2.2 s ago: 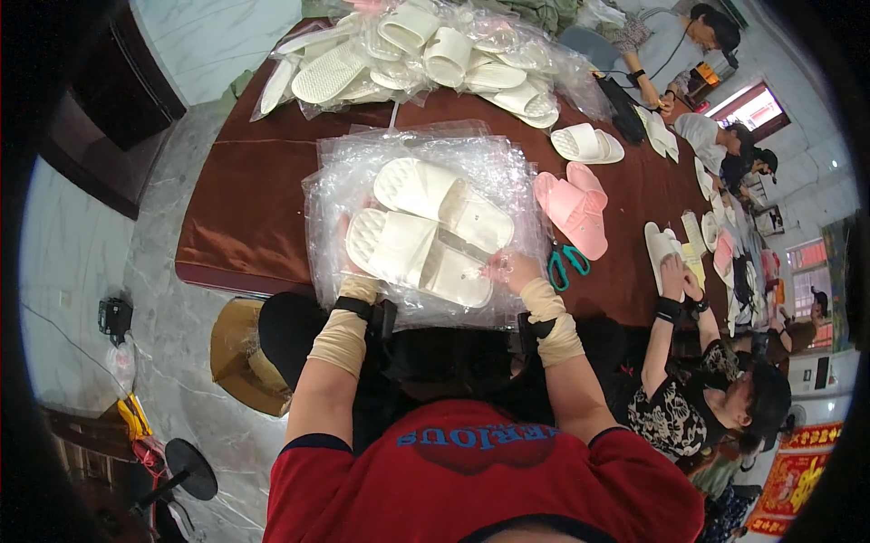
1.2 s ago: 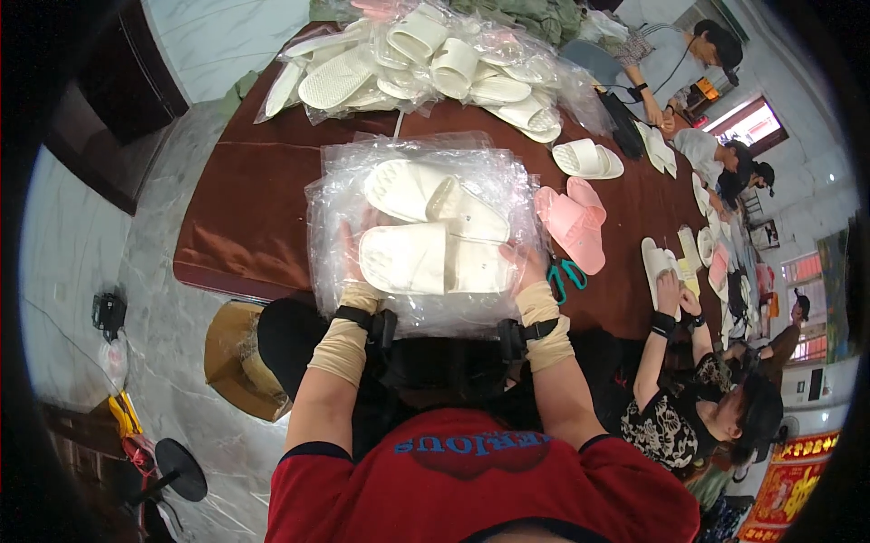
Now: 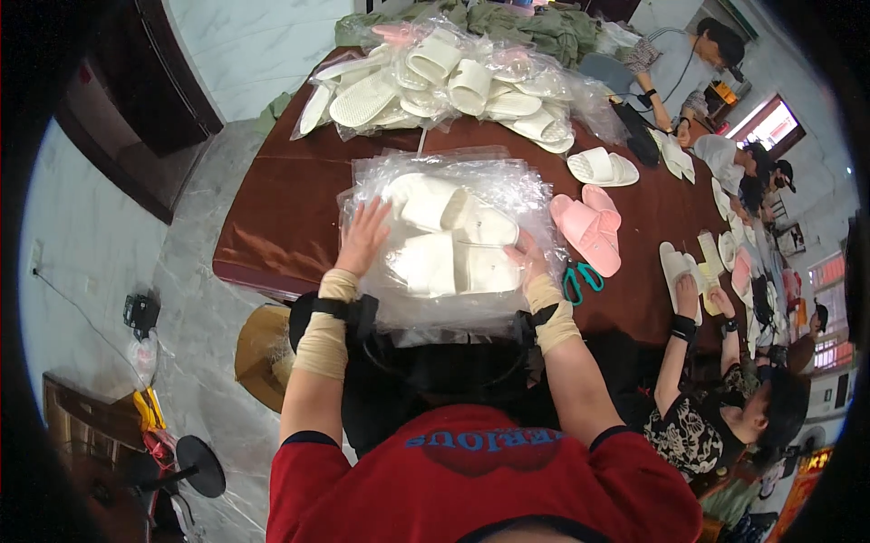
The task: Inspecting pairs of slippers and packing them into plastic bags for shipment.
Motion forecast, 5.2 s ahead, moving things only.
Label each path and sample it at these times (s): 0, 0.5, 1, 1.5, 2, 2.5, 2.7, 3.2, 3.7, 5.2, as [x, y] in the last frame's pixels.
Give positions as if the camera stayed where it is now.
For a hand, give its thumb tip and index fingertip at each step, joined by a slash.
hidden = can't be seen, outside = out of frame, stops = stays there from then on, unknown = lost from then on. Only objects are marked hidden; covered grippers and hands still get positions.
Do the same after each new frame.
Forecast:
pair of white slippers: [451, 236] [611, 245] [627, 176] [472, 249] stops
right hand: [507, 249]/[512, 224] [657, 266]/[675, 249] [686, 229]/[704, 217] [556, 259]/[558, 246] [554, 316]/[547, 307] [540, 326]/[534, 321] [537, 319]/[530, 314] [532, 326]/[525, 321] [557, 312]/[551, 307] [579, 292]/[581, 273]

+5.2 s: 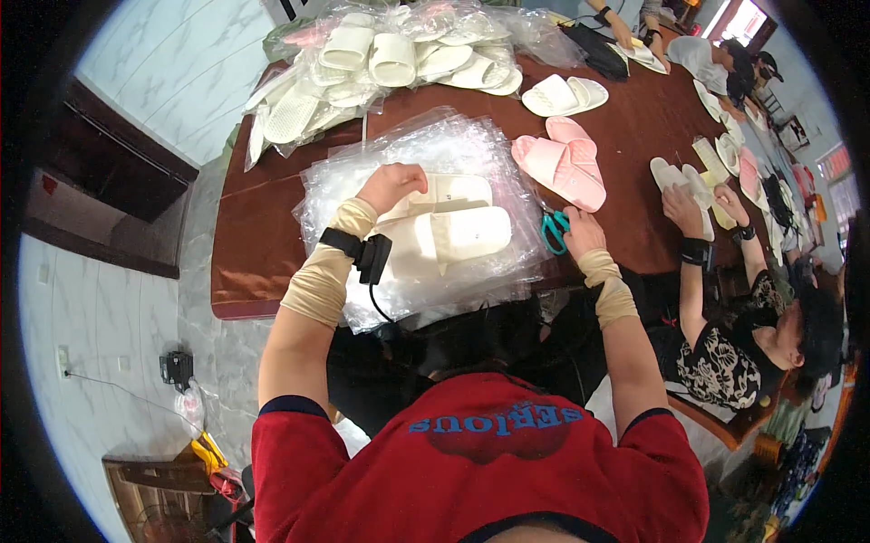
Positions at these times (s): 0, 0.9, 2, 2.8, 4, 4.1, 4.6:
pair of white slippers: [442, 224] [442, 224] [442, 224] [429, 214] [440, 194] [424, 196] [468, 149]
teal-handled scissors: [553, 227] [496, 218] [549, 234] stops
thin plastic tie string: hidden [434, 189] [238, 299] hidden hidden hidden hidden
left hand: [415, 193]/[418, 192] [426, 173]/[427, 172] [196, 322]/[197, 313] [256, 356]/[251, 349] [366, 232]/[357, 205] stops
right hand: [569, 231]/[566, 210] [514, 230]/[512, 193] [553, 214]/[557, 197] [471, 237]/[466, 230] [509, 222]/[503, 210] [475, 228]/[468, 214] [498, 178]/[502, 165]

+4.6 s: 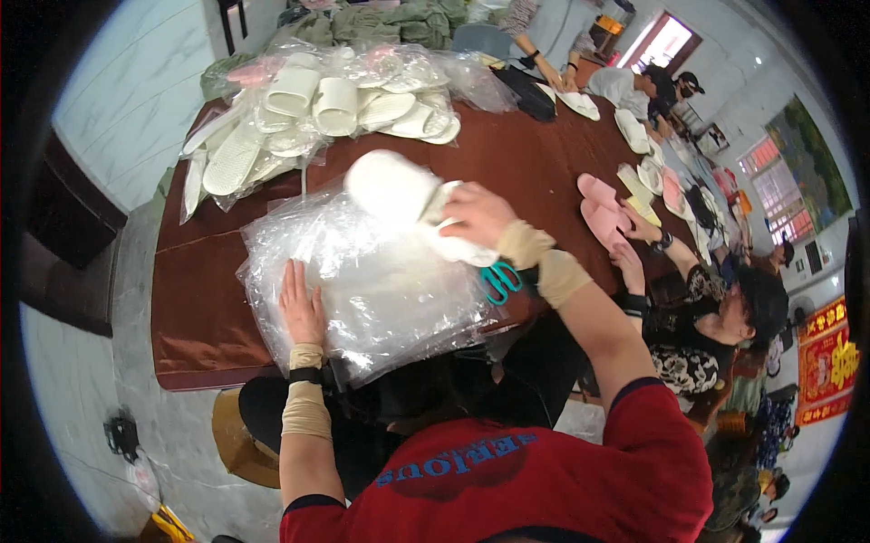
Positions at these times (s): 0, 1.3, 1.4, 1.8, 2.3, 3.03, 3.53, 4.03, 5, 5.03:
pair of white slippers: [415, 204] [554, 194] stops
pair of white slippers: hidden [442, 69] [452, 76] [321, 180] [346, 284] [353, 286] [350, 292] [350, 288] [355, 278] [359, 278]
clear plastic bag: hidden [450, 50] [453, 52] [338, 146] [368, 282] stops
left hand: [314, 289]/[296, 263] [322, 297]/[307, 271] [320, 296]/[305, 270] [322, 294]/[310, 271] [312, 291]/[302, 273] [326, 291]/[315, 271] [330, 291]/[316, 268] [321, 295]/[310, 277] [293, 290]/[282, 271] [297, 290]/[286, 272]
right hand: [446, 232]/[448, 219] [466, 9]/[470, 9] outside outside [492, 234]/[482, 227] [443, 241]/[437, 245] [393, 267]/[386, 254] [393, 285]/[382, 266] [393, 286]/[390, 269] [394, 285]/[392, 269]

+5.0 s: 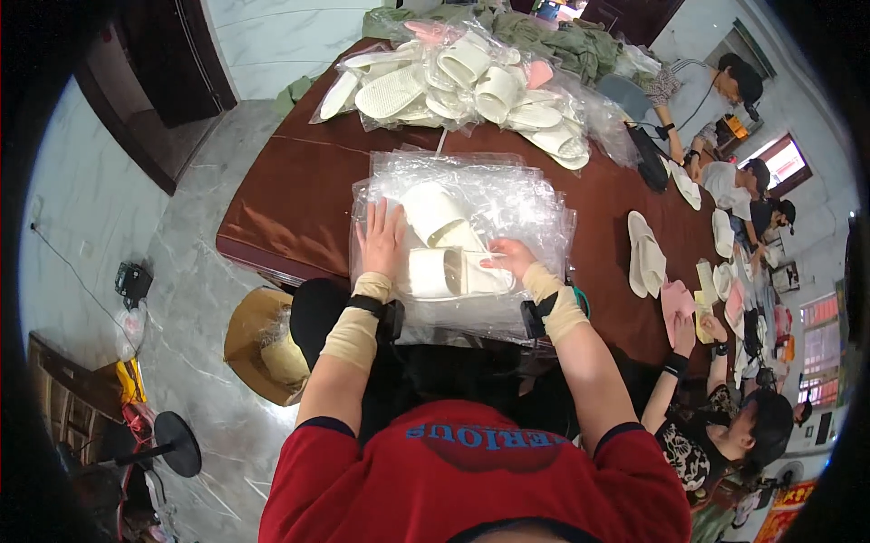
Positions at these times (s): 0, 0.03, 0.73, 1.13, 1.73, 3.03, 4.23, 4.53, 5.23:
pair of white slippers: [449, 244] [452, 245] [609, 245] [639, 221] stops
pair of white slippers: [559, 143] [559, 143] [559, 143] [559, 143] [560, 136] [430, 231] [436, 250] [445, 253] [436, 255]
clear plastic bag: hidden hidden hidden hidden [564, 140] [455, 240] [466, 249] stops
left hand: [396, 224]/[395, 204] [399, 226]/[397, 206] [385, 236]/[384, 212] [397, 234]/[396, 211] [399, 239]/[397, 214] [393, 240]/[390, 223] [401, 235]/[393, 209] stops
right hand: [483, 264]/[486, 250] [484, 264]/[487, 250] [631, 271]/[640, 265] [636, 200]/[643, 194] [554, 129]/[553, 131] [542, 232]/[543, 217] [511, 286]/[498, 263] [530, 272]/[536, 245] [484, 283]/[490, 260]

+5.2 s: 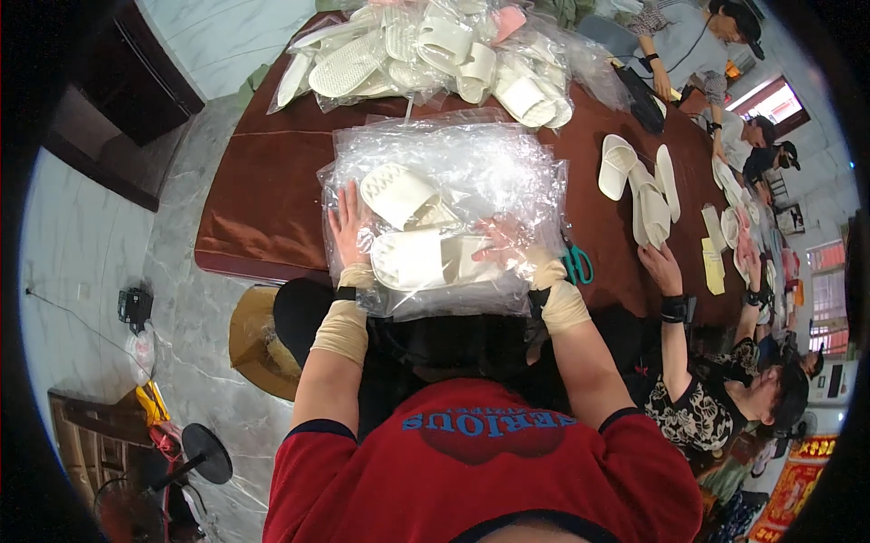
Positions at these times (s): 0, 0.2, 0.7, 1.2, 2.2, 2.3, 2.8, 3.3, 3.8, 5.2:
pair of white slippers: [421, 231] [428, 228] [418, 223] [427, 218] [605, 203] [624, 181] [483, 223] [477, 219] [479, 226] [479, 226]
teal-handled scissors: [575, 262] [575, 262] [575, 262] [575, 262] [575, 262] [575, 262] [575, 262] [575, 262] [566, 262] [485, 190]
left hand: [380, 216]/[370, 191] [385, 213]/[377, 190] [391, 215]/[376, 188] [382, 215]/[372, 191] [388, 209]/[376, 181] [383, 212]/[371, 184] [385, 210]/[372, 183] [413, 219]/[413, 200] [426, 189]/[417, 172] [438, 181]/[433, 181]
right hand: [477, 254]/[481, 227] [482, 236]/[478, 230] [463, 247]/[466, 224] [475, 238]/[477, 212] [625, 232]/[636, 222] [638, 221]/[652, 213] [509, 255]/[519, 238] [501, 250]/[518, 239] [568, 261]/[576, 250] [488, 207]/[494, 174]

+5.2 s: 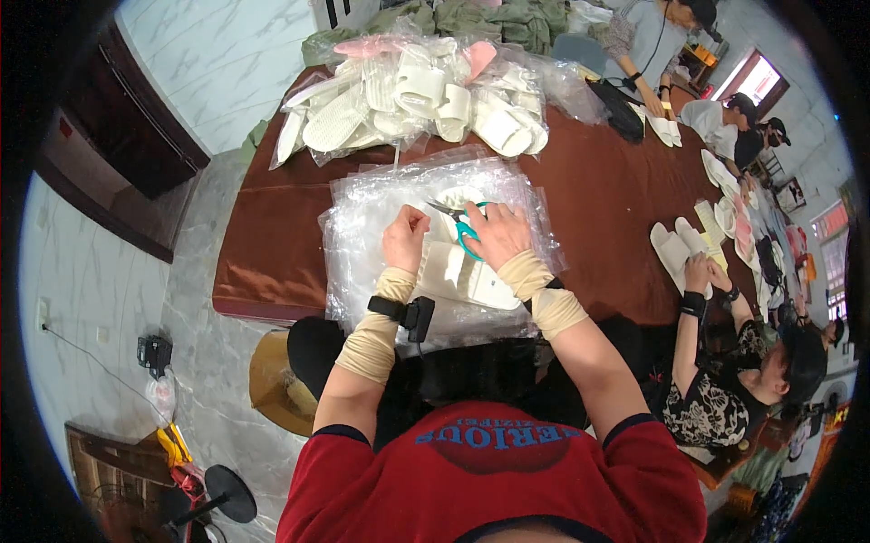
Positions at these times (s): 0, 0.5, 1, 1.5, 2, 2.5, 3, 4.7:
pair of white slippers: [469, 265] [469, 265] [450, 250] [477, 258] [489, 278] [486, 227] [614, 183] [614, 183]
bagged pair of white slippers: [508, 125] [508, 125] [508, 125] [508, 125] [508, 125] [508, 125] [508, 125] [477, 268]
teal-handled scissors: [464, 223] [555, 264] stops
thin plastic tie string: [430, 225] [285, 246] hidden hidden hidden hidden hidden hidden
left hand: [424, 220]/[419, 221] [284, 258]/[288, 257] [226, 381]/[228, 384] [251, 321]/[238, 313] [438, 256]/[446, 225] [438, 261]/[443, 232] [440, 261]/[445, 235] [449, 263]/[443, 230]
right hand: [471, 238]/[472, 206] [558, 257]/[566, 247] [470, 265]/[466, 256] [510, 278]/[515, 248] [517, 330]/[497, 312] [503, 247]/[501, 234] [544, 150]/[535, 126] [556, 205]/[550, 205]

